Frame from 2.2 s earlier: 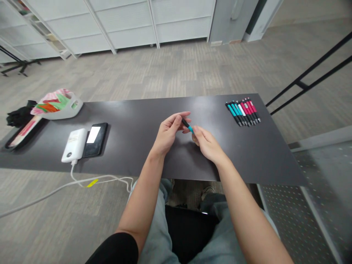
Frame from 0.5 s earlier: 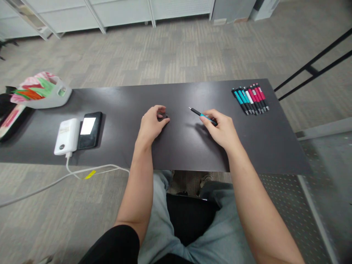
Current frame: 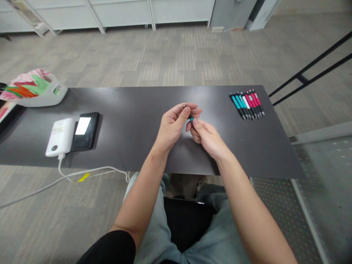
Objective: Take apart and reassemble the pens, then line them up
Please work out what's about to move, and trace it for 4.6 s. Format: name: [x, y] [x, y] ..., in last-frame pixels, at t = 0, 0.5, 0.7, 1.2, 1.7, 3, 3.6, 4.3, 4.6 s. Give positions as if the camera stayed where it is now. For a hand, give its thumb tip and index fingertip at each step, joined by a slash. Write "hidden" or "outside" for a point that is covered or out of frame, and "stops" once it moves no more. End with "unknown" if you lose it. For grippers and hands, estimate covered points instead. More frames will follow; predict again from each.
teal pen barrel: [192, 120] [193, 118] [193, 118] [196, 123] [193, 118] [201, 127] [203, 124] [199, 126] [199, 126]
black pen grip section: [189, 114] [187, 109] [187, 110] [185, 111] [185, 111] [169, 107] hidden hidden [170, 120]
left hand: [196, 103]/[194, 109] [197, 107]/[193, 106] [195, 107]/[189, 108] [193, 106]/[186, 109] [192, 105]/[185, 109] [174, 100]/[167, 102] [182, 115]/[168, 120] [193, 111]/[186, 115] [180, 107]/[172, 109]

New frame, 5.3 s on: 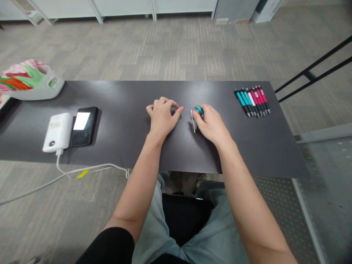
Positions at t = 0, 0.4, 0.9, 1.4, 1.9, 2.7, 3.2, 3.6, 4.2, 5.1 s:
teal pen barrel: [200, 111] [203, 112] [202, 117] [202, 117] [202, 117] [220, 117] [210, 109] [205, 113] [203, 115] [202, 115]
white ink refill: [193, 121] [193, 120] [193, 120] [193, 120] [192, 120] [192, 101] [182, 98] [187, 99] [217, 106] [217, 104]
left hand: [185, 109]/[178, 111] [175, 103]/[168, 106] [156, 101]/[153, 103] [162, 103]/[157, 104] [194, 122]/[191, 122] [188, 111]/[188, 109] [196, 98]/[186, 102] [204, 105]/[197, 105] [214, 118]/[205, 117] [211, 118]/[205, 117]
right hand: [193, 113]/[192, 115] [201, 115]/[202, 108] [213, 107]/[214, 106] [217, 117]/[216, 115] [206, 123]/[206, 123] [224, 113]/[226, 113] [217, 111]/[224, 111] [206, 119]/[212, 115] [211, 108]/[209, 108] [207, 103]/[206, 110]

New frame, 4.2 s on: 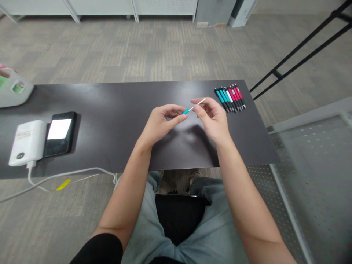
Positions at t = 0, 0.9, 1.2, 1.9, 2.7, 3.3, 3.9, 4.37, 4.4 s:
teal pen barrel: [185, 113] [184, 113] [165, 103] [155, 108] [158, 110] [159, 111] [160, 112] [157, 107] [156, 107]
white ink refill: [196, 104] [196, 102] [174, 92] [164, 102] [169, 105] [169, 104] [169, 106] [162, 101] [161, 100]
small pen spring: [166, 116] [166, 116] [166, 116] [175, 102] [181, 99] [179, 100] [177, 102] [165, 96] [163, 95]
left hand: [194, 115]/[187, 115] [191, 115]/[187, 114] [171, 105]/[167, 105] [159, 109]/[157, 109] [162, 111]/[161, 111] [162, 112]/[166, 109] [163, 113]/[166, 111] [158, 111]/[161, 106] [157, 110]/[159, 105]
right hand: [191, 105]/[191, 106] [186, 101]/[188, 108] [170, 106]/[172, 103] [173, 103]/[177, 103] [178, 97]/[186, 97] [180, 96]/[185, 97] [176, 97]/[182, 99] [160, 112]/[166, 103] [160, 113]/[164, 104]

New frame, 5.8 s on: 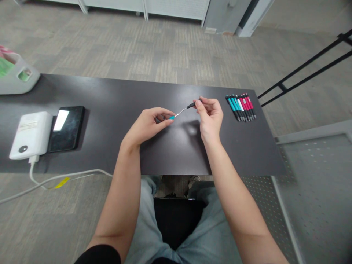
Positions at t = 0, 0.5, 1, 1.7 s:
teal pen barrel: [172, 118] [170, 117] [172, 116] [162, 117]
black pen grip section: [191, 106] [186, 108] [180, 111] [176, 118]
right hand: [195, 100]/[201, 101] [187, 103]/[195, 104] [181, 108]/[189, 108] [177, 110]/[189, 123]

